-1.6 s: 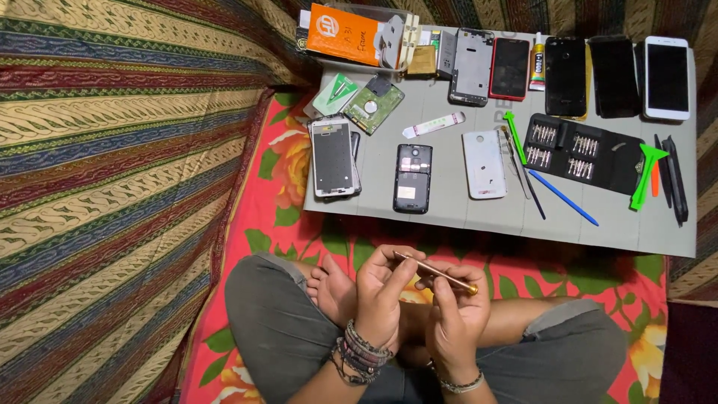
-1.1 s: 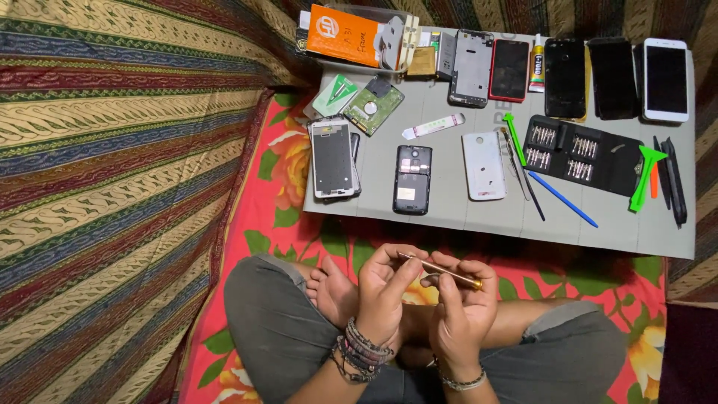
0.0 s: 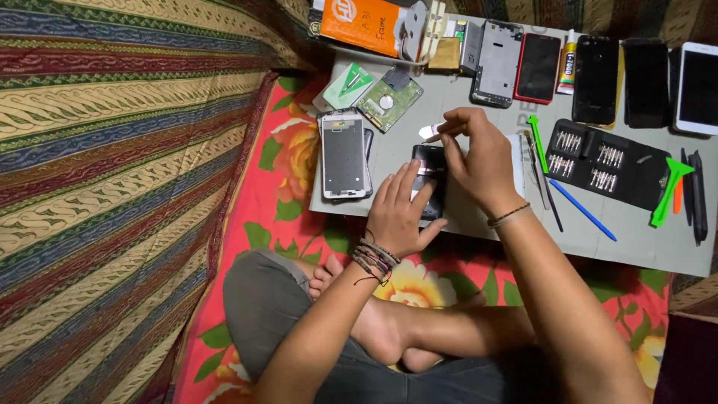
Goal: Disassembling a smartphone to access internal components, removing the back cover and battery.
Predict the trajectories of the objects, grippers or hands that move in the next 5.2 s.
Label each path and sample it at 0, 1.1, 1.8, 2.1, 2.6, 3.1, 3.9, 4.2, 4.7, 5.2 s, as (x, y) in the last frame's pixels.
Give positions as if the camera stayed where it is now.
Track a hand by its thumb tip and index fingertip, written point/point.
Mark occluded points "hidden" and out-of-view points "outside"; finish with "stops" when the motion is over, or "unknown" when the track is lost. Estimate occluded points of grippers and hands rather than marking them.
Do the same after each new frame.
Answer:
gold precision screwdriver: (448, 131) (428, 134) hidden hidden hidden hidden hidden hidden hidden (489, 163)
right hand: (446, 135)/(449, 117) (435, 138)/(431, 126) (435, 125)/(442, 120) (436, 124)/(444, 118) (433, 119)/(440, 116) (428, 126)/(438, 124) (429, 125)/(429, 115) (432, 130)/(432, 129) (436, 134)/(439, 136) (497, 172)/(494, 171)

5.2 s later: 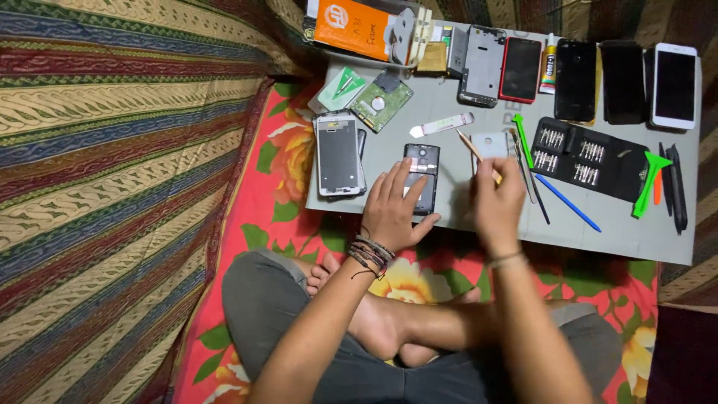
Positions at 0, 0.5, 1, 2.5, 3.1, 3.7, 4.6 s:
gold precision screwdriver: (478, 156) (457, 186) (449, 187) (452, 190) (516, 211) (508, 211) (508, 212)
left hand: (441, 212)/(427, 175) (417, 229)/(414, 194) (416, 228)/(408, 196) (413, 227)/(414, 196) stops
right hand: (485, 164)/(482, 164) (451, 201)/(447, 180) (439, 203)/(440, 185) (436, 205)/(442, 185) (509, 220)/(521, 198) (507, 223)/(512, 206) (507, 221)/(511, 206)

